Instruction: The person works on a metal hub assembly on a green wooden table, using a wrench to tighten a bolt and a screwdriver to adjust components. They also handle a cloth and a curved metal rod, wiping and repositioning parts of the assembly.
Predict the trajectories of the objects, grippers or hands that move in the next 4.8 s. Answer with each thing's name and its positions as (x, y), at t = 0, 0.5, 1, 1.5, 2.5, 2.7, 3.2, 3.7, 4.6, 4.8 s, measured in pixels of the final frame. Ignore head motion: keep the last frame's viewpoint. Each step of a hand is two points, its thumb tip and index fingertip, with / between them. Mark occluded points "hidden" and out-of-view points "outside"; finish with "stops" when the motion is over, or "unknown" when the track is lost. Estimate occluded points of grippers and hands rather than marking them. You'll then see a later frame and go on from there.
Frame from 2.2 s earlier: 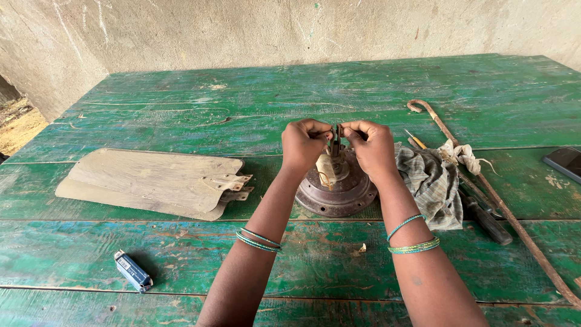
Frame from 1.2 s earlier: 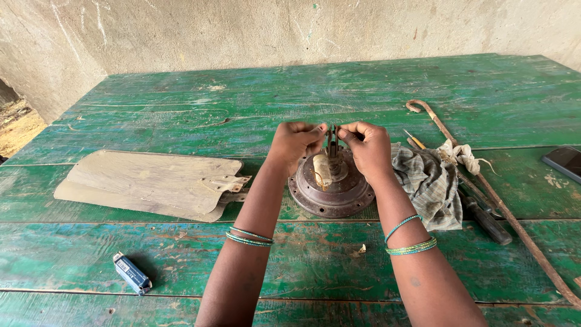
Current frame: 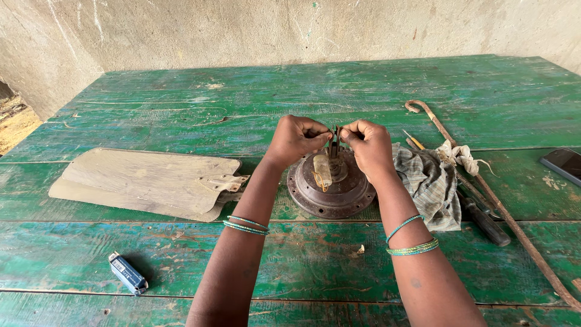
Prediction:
round metal fan motor hub: (331, 185) (332, 185) (332, 182) (337, 180) (331, 179) (330, 179) (323, 177) stops
grey striped cloth: (427, 186) (427, 186) (407, 188) (399, 181) (418, 183) (422, 183) (415, 182) (418, 184) stops
shackle bolt with nut: (335, 134) (337, 134) (325, 152) stops
left hand: (328, 137)/(327, 133) (329, 139)/(325, 134) (305, 153)/(303, 143) (302, 164)/(295, 155) (301, 159)/(288, 157) (293, 168)/(294, 158) (294, 186)/(283, 183) (287, 161)/(282, 179) (285, 168)/(289, 176) (288, 176)/(296, 191)
right hand: (342, 133)/(342, 132) (342, 137)/(342, 134) (384, 162)/(397, 140) (378, 152)/(382, 135) (354, 172)/(350, 159) (355, 170)/(353, 159) (350, 176)/(345, 158) (347, 170)/(347, 159) (348, 172)/(345, 159) (346, 176)/(350, 163)

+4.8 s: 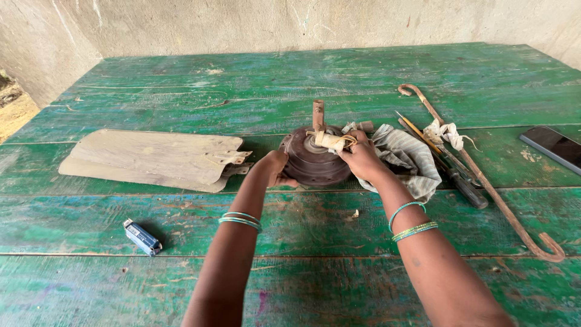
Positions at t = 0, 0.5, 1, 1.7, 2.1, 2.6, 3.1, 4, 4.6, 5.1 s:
grey striped cloth: (404, 158) (399, 156) (404, 159) (417, 174) (416, 184) (446, 147) (467, 160) (475, 164) stops
wooden-handled hammer: (381, 173) (381, 173) (381, 173) (381, 173) (381, 173) (381, 173) (381, 173) (369, 153) (357, 153) (353, 163)
small open-ended wrench: hidden hidden hidden hidden (383, 148) (383, 148) (383, 148) (380, 145) (369, 149) (365, 147)
left hand: (286, 154)/(294, 169) (293, 132)/(278, 130) (298, 150)/(284, 157) (295, 155)/(293, 151) (294, 155)/(289, 151) (289, 145)/(286, 157) (329, 133)/(328, 132) (376, 194)/(366, 183) (358, 188)/(357, 187) (369, 174)/(369, 173)
right hand: (339, 153)/(343, 142) (338, 149)/(340, 137) (340, 150)/(341, 142) (384, 159)/(392, 133) (401, 190)/(399, 150) (452, 126)/(452, 111) (477, 142)/(491, 113) (364, 164)/(377, 154) (357, 159)/(362, 150) (385, 160)/(380, 155)

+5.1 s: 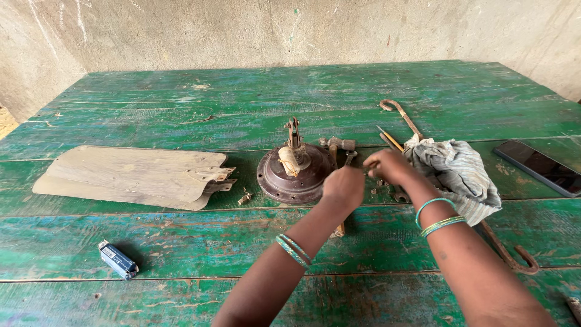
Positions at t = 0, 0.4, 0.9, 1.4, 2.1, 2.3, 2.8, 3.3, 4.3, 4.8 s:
small metal screw: hidden (383, 160) (384, 163) (374, 159) (355, 168) (353, 170) (339, 174) (326, 184) stops
left hand: (353, 188)/(353, 187) (368, 187)/(368, 184) (371, 187)/(371, 181) (277, 101)/(279, 95) (260, 159)/(260, 165) (260, 158)/(259, 162) (261, 159)/(257, 168) (262, 159)/(257, 168) (255, 152)/(247, 157) (330, 126)/(330, 123)
right hand: (369, 173)/(365, 168) (377, 159)/(378, 156) (387, 161)/(381, 158) (382, 161)/(375, 155) (362, 170)/(356, 165) (359, 174)/(354, 167) (343, 175)/(339, 167) (329, 186)/(324, 180) (346, 161)/(343, 156) (419, 124)/(417, 121)

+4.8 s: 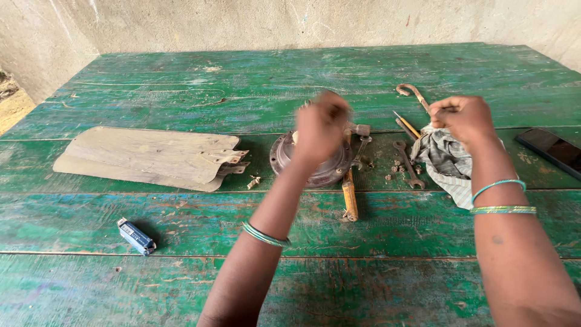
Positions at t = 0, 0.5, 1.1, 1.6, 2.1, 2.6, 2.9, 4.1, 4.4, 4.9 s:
yellow screwdriver with green handle: (410, 128) (412, 130) (416, 109) (430, 51) (401, 74) (361, 73) (346, 74) (397, 111) (385, 112) (380, 109)
left hand: (345, 112)/(344, 108) (394, 204)/(392, 201) (396, 206)/(390, 201) (377, 174)/(368, 170) (386, 128)/(374, 116) (378, 99)/(368, 98) (395, 90)/(386, 94) (339, 179)/(336, 171) stops
right hand: (436, 111)/(433, 108) (420, 126)/(417, 124) (416, 119)/(426, 117) (430, 45)/(432, 41) (399, 82)/(396, 74) (385, 114)/(375, 119) (421, 94)/(402, 89) (433, 63)/(432, 61) (413, 70)/(412, 62) (390, 79)/(396, 66)

